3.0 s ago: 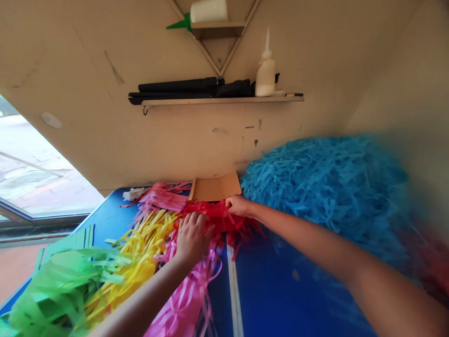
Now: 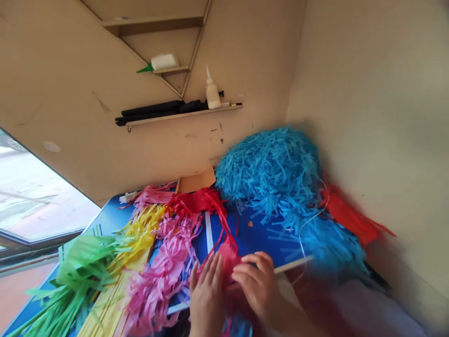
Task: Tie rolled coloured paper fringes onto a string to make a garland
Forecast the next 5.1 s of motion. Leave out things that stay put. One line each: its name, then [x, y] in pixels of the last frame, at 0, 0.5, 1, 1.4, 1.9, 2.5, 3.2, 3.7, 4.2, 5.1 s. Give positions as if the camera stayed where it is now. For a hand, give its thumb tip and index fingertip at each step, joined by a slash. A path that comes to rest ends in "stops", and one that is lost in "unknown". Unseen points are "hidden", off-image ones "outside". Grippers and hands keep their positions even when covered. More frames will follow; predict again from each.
red paper fringe sheet: [228, 256] [173, 281] [227, 244] [237, 247] [235, 257] [233, 256] [234, 252] [233, 251] [234, 250] [232, 246]
left hand: [217, 280]/[226, 258] [145, 308]/[163, 275] [209, 265]/[222, 249] [233, 270]/[239, 254] [223, 262]/[224, 262] [221, 252]/[218, 260] [226, 265]/[231, 265] [221, 261]/[227, 257] [221, 254]/[222, 262] [224, 258]/[229, 259]

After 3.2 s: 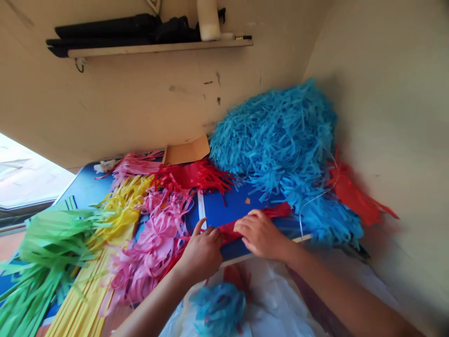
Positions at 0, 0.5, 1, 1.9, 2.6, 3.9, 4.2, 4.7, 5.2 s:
left hand: [218, 245]/[223, 244] [213, 240]/[219, 236] [213, 234]/[214, 240] [217, 237]/[221, 238] [216, 232]/[219, 235] [214, 234]/[220, 234] [217, 230]/[221, 233] [212, 237]/[213, 240] [214, 232]/[214, 235]
right hand: [244, 229]/[236, 224] [242, 234]/[236, 228] [239, 222]/[242, 224] [232, 231]/[235, 231] [227, 231]/[228, 226] [229, 223]/[232, 226] [226, 225]/[227, 225] [242, 222]/[244, 221] [245, 219]/[245, 220]

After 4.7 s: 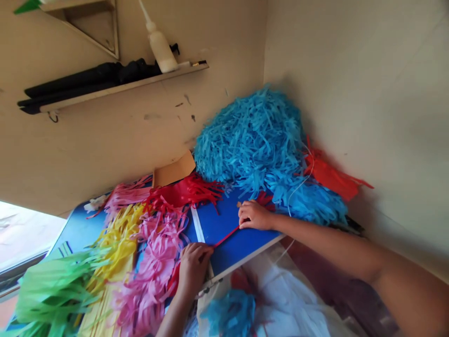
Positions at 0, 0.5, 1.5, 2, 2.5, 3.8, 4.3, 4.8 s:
red paper fringe sheet: [225, 238] [227, 235] [220, 230] [236, 296] [242, 307] [239, 292] [255, 316] [255, 315]
left hand: [211, 249]/[213, 252] [213, 244]/[213, 247] [213, 238]/[222, 237] unknown
right hand: [239, 227]/[240, 226] [240, 224]/[241, 225] [225, 234]/[227, 232] [242, 305]/[240, 293] [246, 291]/[252, 287] [235, 265]/[236, 262] [253, 276]/[252, 276] [254, 283]/[256, 275]

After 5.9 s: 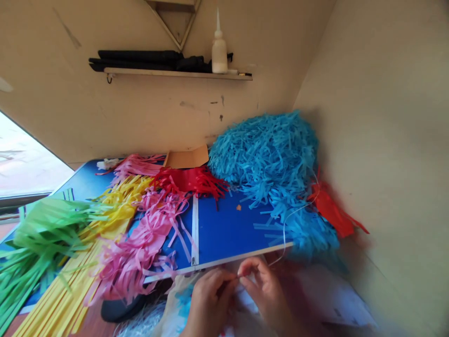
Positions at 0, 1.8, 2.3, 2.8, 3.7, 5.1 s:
red paper fringe sheet: [232, 304] [226, 286] hidden hidden [221, 309] [231, 327]
white string: [286, 219] [286, 219] [285, 209] [267, 224] [231, 267] [226, 272]
right hand: [243, 276]/[243, 269] [246, 276]/[242, 278] [320, 165]/[320, 165] [276, 217]/[274, 225] [236, 269]/[236, 284] [230, 274]/[224, 270]

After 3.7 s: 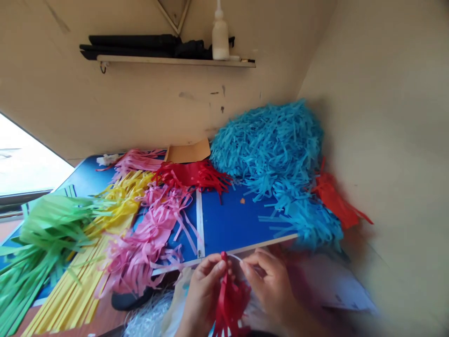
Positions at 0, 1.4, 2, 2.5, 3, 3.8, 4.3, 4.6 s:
red paper fringe sheet: [229, 298] [238, 314] [199, 290] [227, 284] stops
pink paper fringe sheet: [149, 238] [149, 238] [149, 238] [150, 230] [153, 228] [154, 230] [160, 226] [164, 226]
white string: [236, 258] [232, 263] [303, 248] [309, 205] stops
left hand: [227, 262]/[225, 259] [238, 272]/[229, 266] [238, 285]/[242, 288] [163, 232]/[171, 231] [160, 231]/[161, 237] [160, 232]/[153, 210] [161, 228]/[165, 230] [171, 226]/[164, 225]
right hand: [243, 261]/[243, 275] [237, 265]/[230, 262] unknown

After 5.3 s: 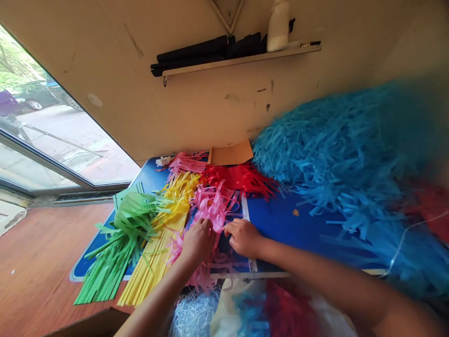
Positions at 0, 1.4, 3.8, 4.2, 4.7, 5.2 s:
pink paper fringe sheet: [216, 227] [211, 227] [299, 240] [287, 230] [282, 236] [283, 232]
left hand: [210, 229]/[211, 230] [200, 230]/[196, 232] [272, 244]/[283, 243] [276, 243]/[287, 235] [265, 272]/[274, 243] [265, 232]/[265, 235]
right hand: [233, 238]/[225, 237] [210, 260]/[211, 236] [385, 203]/[370, 193] [301, 243]/[286, 233] [295, 254]/[283, 248] [293, 228]/[292, 231]

